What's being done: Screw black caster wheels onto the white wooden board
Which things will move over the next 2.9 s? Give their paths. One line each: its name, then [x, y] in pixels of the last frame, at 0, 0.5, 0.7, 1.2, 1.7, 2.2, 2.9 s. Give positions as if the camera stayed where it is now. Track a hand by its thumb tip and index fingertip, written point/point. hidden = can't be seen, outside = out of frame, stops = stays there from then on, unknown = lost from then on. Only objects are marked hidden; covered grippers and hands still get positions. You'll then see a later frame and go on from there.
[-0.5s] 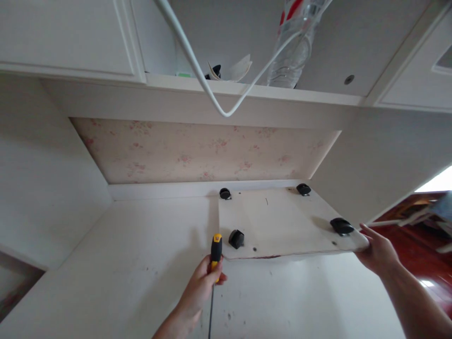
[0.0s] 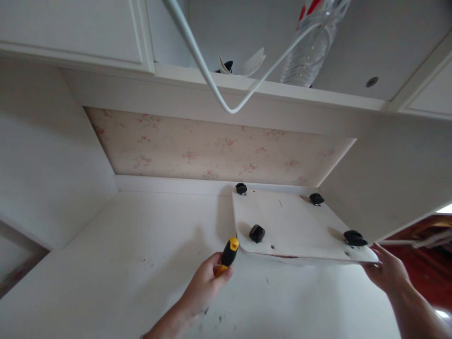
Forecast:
yellow and black screwdriver: [225, 261] [232, 301] [238, 301] [240, 270] stops
left hand: [234, 269]/[234, 263] [227, 292]/[238, 294] [237, 297]/[243, 296] [196, 282]/[189, 294] [188, 287]/[172, 300] [178, 290]/[169, 296] [178, 289]/[169, 295]

